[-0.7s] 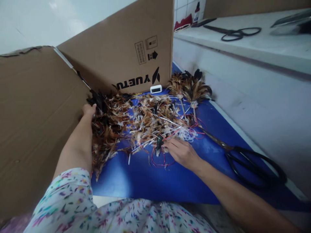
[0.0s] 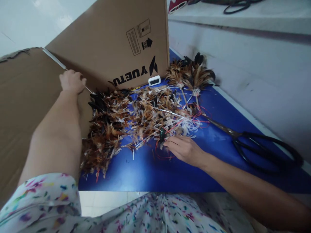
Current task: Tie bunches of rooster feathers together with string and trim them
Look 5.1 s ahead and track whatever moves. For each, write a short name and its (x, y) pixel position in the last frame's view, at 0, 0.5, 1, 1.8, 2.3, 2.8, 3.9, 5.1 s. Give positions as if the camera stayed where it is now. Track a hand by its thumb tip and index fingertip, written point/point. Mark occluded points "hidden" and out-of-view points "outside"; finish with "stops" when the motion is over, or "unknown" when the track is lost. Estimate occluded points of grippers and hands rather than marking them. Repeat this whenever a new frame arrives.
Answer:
left hand: (86, 79)/(82, 78) (125, 109)/(126, 96) (126, 104)/(128, 101) (141, 100)/(142, 98) (130, 93)/(130, 91) (132, 105)/(130, 101) (134, 112)/(140, 104) (149, 109)/(156, 102)

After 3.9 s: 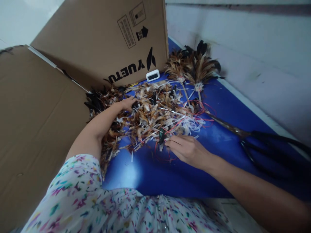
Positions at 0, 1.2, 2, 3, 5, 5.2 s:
left hand: (133, 111)/(138, 101) (146, 109)/(154, 101) (117, 152)/(120, 151) (116, 142)/(115, 142) (121, 101)/(120, 101) (120, 103)/(118, 101)
right hand: (170, 145)/(168, 149) (167, 144)/(164, 145) (166, 148)/(161, 144) (170, 154)/(167, 156) (177, 155)/(169, 159) (177, 154)/(169, 158)

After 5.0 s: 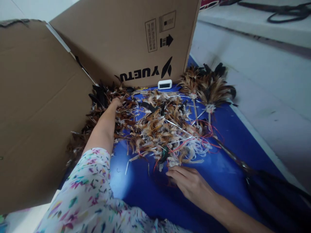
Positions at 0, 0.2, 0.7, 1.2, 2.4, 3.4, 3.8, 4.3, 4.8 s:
left hand: (127, 101)/(125, 100) (125, 102)/(124, 101) (119, 98)/(119, 96) (114, 104)/(115, 102) unknown
right hand: (176, 175)/(165, 177) (175, 174)/(166, 176) (172, 171)/(166, 172) (174, 166)/(171, 161) (173, 166)/(168, 166) (174, 163)/(171, 160) (179, 159)/(177, 154) stops

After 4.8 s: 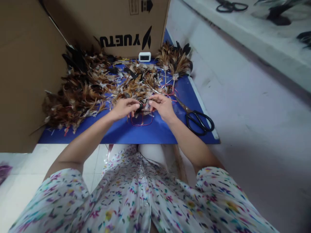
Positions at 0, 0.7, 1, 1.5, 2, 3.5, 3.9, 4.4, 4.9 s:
left hand: (139, 106)/(139, 105) (123, 94)/(126, 93) (123, 97)/(122, 93) (122, 100)/(125, 98) (129, 102)/(129, 100) (119, 94)/(121, 93) (116, 98)/(116, 95) (122, 107)/(120, 107) (127, 99)/(124, 102)
right hand: (148, 101)/(149, 99) (145, 95)/(144, 95) (150, 96)/(149, 94) (144, 107)/(140, 105) (148, 99)/(147, 100) (154, 93)/(152, 93) (160, 93)/(160, 90) (160, 88)/(160, 87) (142, 95)/(143, 96)

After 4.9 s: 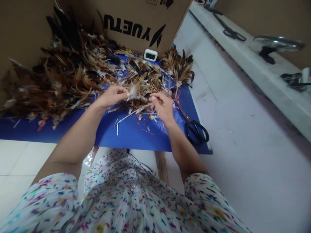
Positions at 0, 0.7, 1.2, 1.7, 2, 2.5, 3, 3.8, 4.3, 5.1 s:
small bunch of pale fluffy feathers: (134, 92) (139, 93) (141, 94) (141, 92) (141, 91) (139, 85) (134, 78) (142, 88) (133, 79) (130, 76)
left hand: (133, 96)/(127, 98) (130, 96)/(129, 92) (139, 100)/(133, 103) (138, 101)/(133, 102) (137, 98)/(132, 100) (137, 96)/(131, 98) (134, 90)/(129, 91) (139, 97)/(135, 98) (134, 92)/(129, 93) (132, 90)/(127, 91)
right hand: (152, 95)/(150, 97) (139, 90)/(141, 95) (139, 91)/(141, 98) (135, 94)/(139, 100) (138, 92)/(139, 98) (139, 95)/(140, 96) (144, 89)/(144, 95) (142, 91)/(142, 98) (150, 88)/(150, 90) (138, 98)/(136, 99)

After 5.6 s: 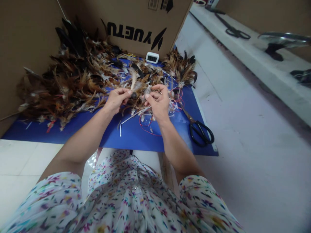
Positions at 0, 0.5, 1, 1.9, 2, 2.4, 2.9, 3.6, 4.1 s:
small bunch of pale fluffy feathers: (134, 80) (138, 85) (141, 88) (139, 85) (132, 76) (119, 69) (116, 69) (130, 81) (134, 84)
left hand: (134, 93)/(130, 94) (137, 95)/(132, 96) (139, 98)/(135, 99) (137, 93)/(132, 96) (132, 88)/(127, 91) (122, 80)/(118, 84) (121, 81)/(117, 84) (132, 90)/(126, 92) (134, 93)/(127, 93)
right hand: (144, 93)/(149, 90) (144, 93)/(146, 94) (143, 93)/(146, 95) (140, 97)/(141, 96) (138, 100)/(138, 99) (127, 111)/(122, 109) (129, 98)/(128, 99) (138, 92)/(135, 92) (139, 93)/(136, 94)

